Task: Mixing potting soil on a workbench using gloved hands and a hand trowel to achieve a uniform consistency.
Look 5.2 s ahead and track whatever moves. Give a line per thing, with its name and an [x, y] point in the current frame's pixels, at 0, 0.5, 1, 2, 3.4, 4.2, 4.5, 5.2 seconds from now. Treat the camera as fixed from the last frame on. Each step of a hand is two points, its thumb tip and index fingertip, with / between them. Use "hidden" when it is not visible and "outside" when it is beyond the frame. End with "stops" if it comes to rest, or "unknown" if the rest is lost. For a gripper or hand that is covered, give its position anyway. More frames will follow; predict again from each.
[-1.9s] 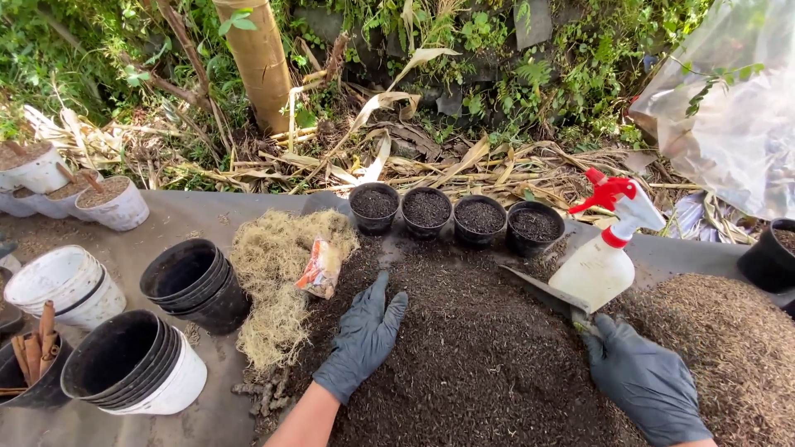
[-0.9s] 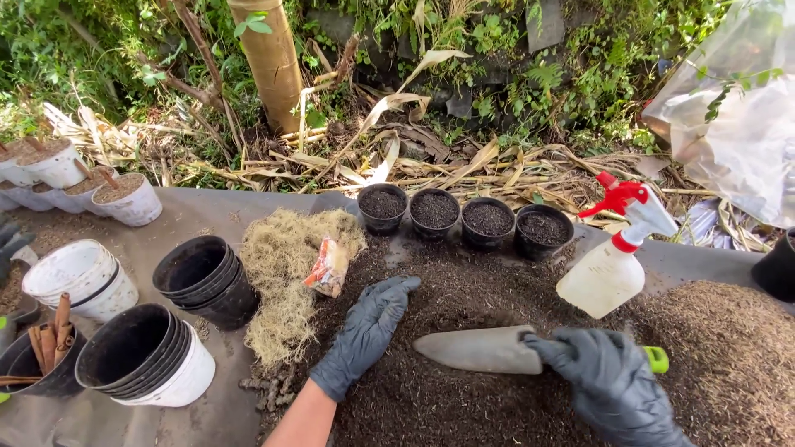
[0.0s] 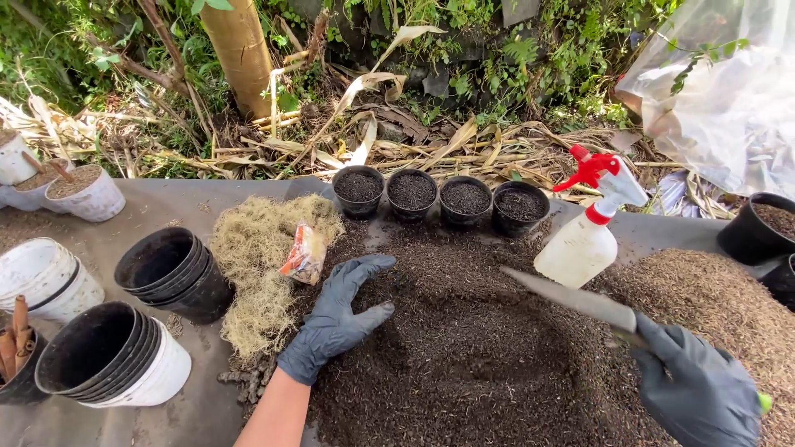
hand trowel with gray and green handle: [619, 318] [491, 261] [513, 285] [540, 288] stops
pile of dark potting soil: [462, 345] [447, 332] [442, 341] [463, 337] [435, 351] [432, 341] [447, 338] [457, 343]
left hand: [388, 305]/[393, 260] [358, 263]/[365, 240] [385, 293]/[393, 254] [445, 334]/[433, 266] [378, 273]/[392, 250] [390, 285]/[401, 270] [390, 286]/[401, 272] [398, 309]/[375, 261]
right hand: [646, 352]/[631, 313] [506, 279]/[496, 265] [540, 308]/[540, 296] [495, 369]/[481, 296] [451, 340]/[432, 308] [453, 433]/[431, 398] outside [550, 337]/[541, 291]

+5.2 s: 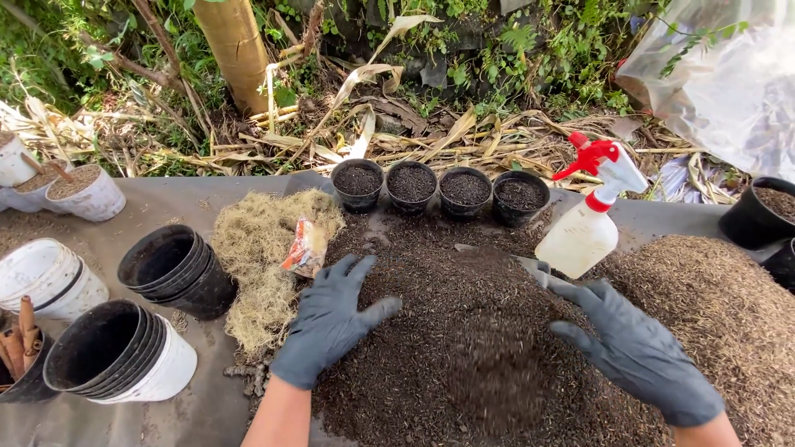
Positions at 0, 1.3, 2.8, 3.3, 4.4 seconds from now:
left hand: [400, 303]/[376, 256] [422, 338]/[430, 297] [351, 252]/[366, 252] [425, 298]/[422, 257] [435, 323]/[435, 268]
right hand: [552, 328]/[542, 282] [494, 333]/[466, 321] [384, 395]/[364, 363] [488, 284]/[482, 257] [461, 318]/[463, 270]

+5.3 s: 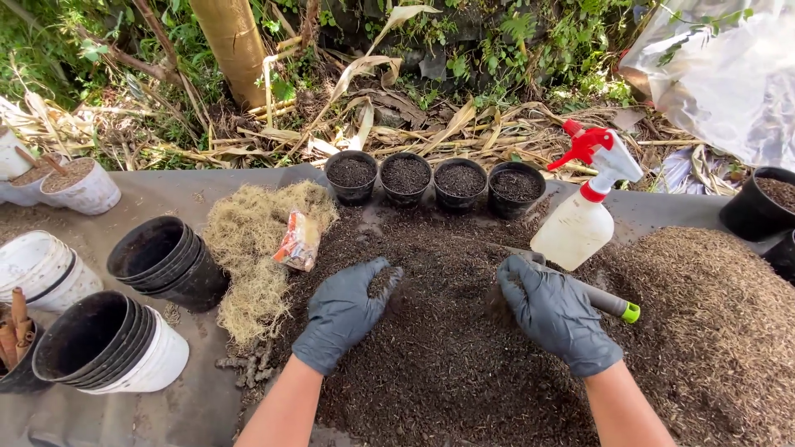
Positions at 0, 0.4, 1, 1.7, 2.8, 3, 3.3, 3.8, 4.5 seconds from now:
hand trowel with gray and green handle: [542, 266] [542, 266] [547, 267] [553, 258] [504, 254] [523, 248] [536, 250] [498, 258] [520, 252]
pile of dark potting soil: [441, 333] [443, 329] [447, 324] [459, 334] [445, 326] [447, 327] [453, 331] [445, 330] [443, 328]
left hand: [395, 283]/[386, 260] [433, 330]/[417, 246] [420, 234]/[415, 216] [413, 260]/[430, 253] [368, 260]/[372, 229] [379, 263]/[377, 228] [415, 307]/[403, 252] [400, 282]/[395, 242] [399, 280]/[390, 237]
right hand: [499, 277]/[500, 269] [448, 350]/[443, 273] [547, 276]/[557, 280] [577, 282]/[567, 253] [527, 279]/[529, 261] [548, 273]/[553, 254] [566, 274]/[554, 255] [530, 286]/[522, 258] [538, 266]/[542, 249]

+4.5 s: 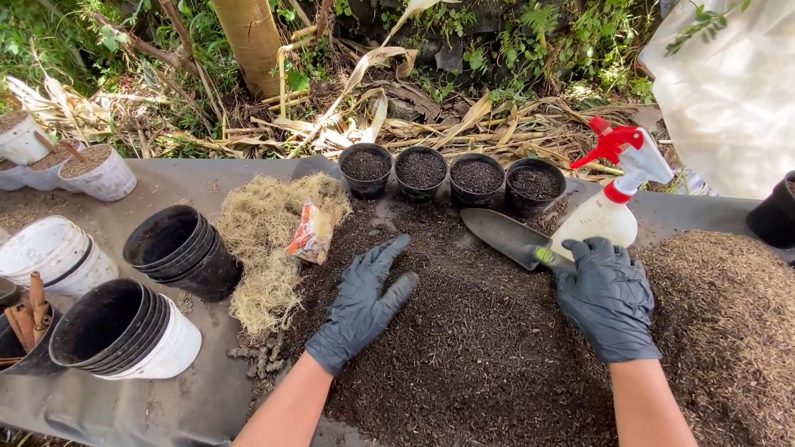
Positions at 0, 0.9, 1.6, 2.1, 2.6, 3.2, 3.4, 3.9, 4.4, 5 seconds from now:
left hand: [415, 278]/[406, 233] [411, 300]/[421, 295] [401, 277]/[403, 257] [409, 270]/[403, 243] [412, 284]/[404, 241] [406, 286]/[404, 252] [400, 269]/[392, 251] [406, 280]/[402, 260] [408, 283]/[408, 261] [395, 277]/[401, 264]
right hand: [557, 268]/[562, 251] [517, 322]/[495, 290] [513, 287]/[509, 258] [504, 281]/[511, 254] [488, 319]/[479, 275] [502, 311]/[493, 286] [501, 310]/[493, 284] [500, 311]/[493, 287] [509, 297]/[498, 279] [515, 301]/[497, 273]

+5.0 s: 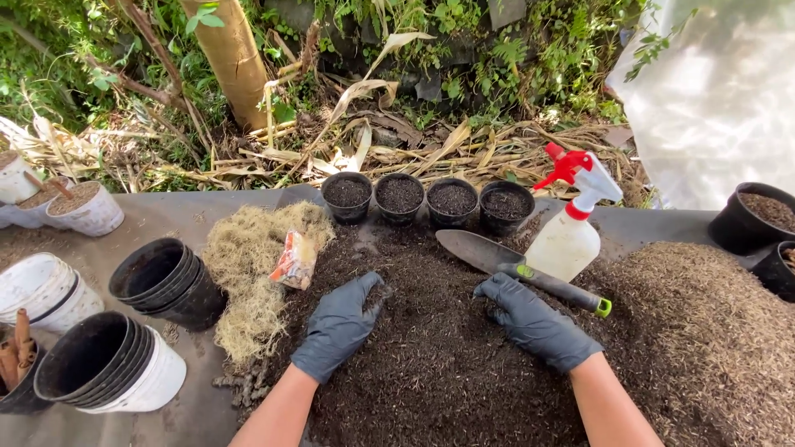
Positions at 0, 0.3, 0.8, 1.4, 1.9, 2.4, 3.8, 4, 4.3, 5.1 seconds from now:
hand trowel with gray and green handle: [518, 268] [518, 268] [518, 268] [518, 268] [518, 268] [518, 267] [477, 262] [494, 255] [519, 271] [483, 290]
left hand: [377, 298]/[382, 285] [421, 314]/[407, 292] [407, 308]/[412, 277] [384, 305]/[390, 286] [390, 416]/[341, 309] [382, 319]/[394, 264] [397, 313]/[356, 273] [384, 294]/[373, 271] [373, 268]/[355, 245] [353, 267]/[368, 248]
right hand: [493, 316]/[475, 290] [492, 314]/[476, 286] [429, 306]/[421, 283] [462, 308]/[457, 278] [446, 412]/[418, 356] [526, 282]/[524, 265] [507, 287]/[487, 271] [519, 278]/[507, 272] [536, 291]/[543, 294] [501, 310]/[485, 284]

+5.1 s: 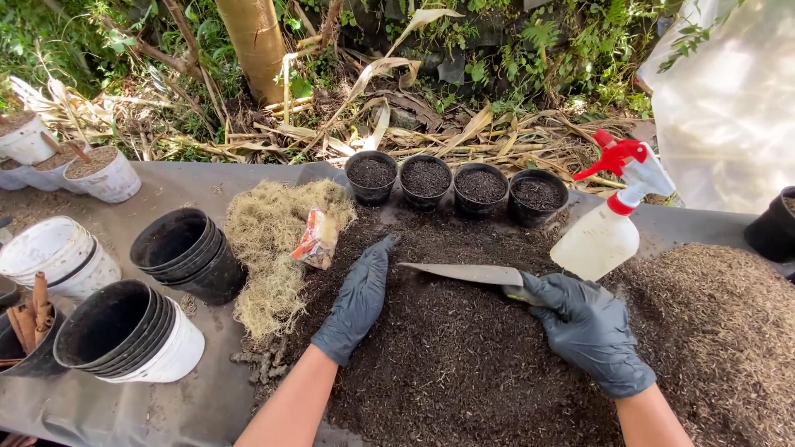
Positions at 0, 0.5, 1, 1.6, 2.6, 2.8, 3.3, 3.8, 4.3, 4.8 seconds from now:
hand trowel with gray and green handle: [513, 283] [546, 262] [483, 248] [551, 271] stops
pile of dark potting soil: [460, 335] [463, 336] [455, 335] [464, 338] [467, 334] [466, 339] [476, 336] [474, 337] [466, 331] [466, 330]
left hand: [381, 250]/[395, 232] [436, 329]/[444, 290] [389, 277]/[393, 234] [412, 282]/[410, 250] [416, 267]/[404, 282] [412, 264]/[414, 270] [524, 359]/[494, 262] [491, 306]/[501, 260] [412, 414]/[340, 307] [410, 321]/[403, 262]
right hand: [532, 305]/[518, 277] [577, 293]/[555, 259] [504, 270]/[493, 249] [562, 285]/[565, 273] [567, 294]/[563, 277] [567, 293]/[562, 272] [564, 295]/[560, 276] [562, 290]/[560, 272] [566, 297]/[559, 275] [559, 291]/[562, 275]

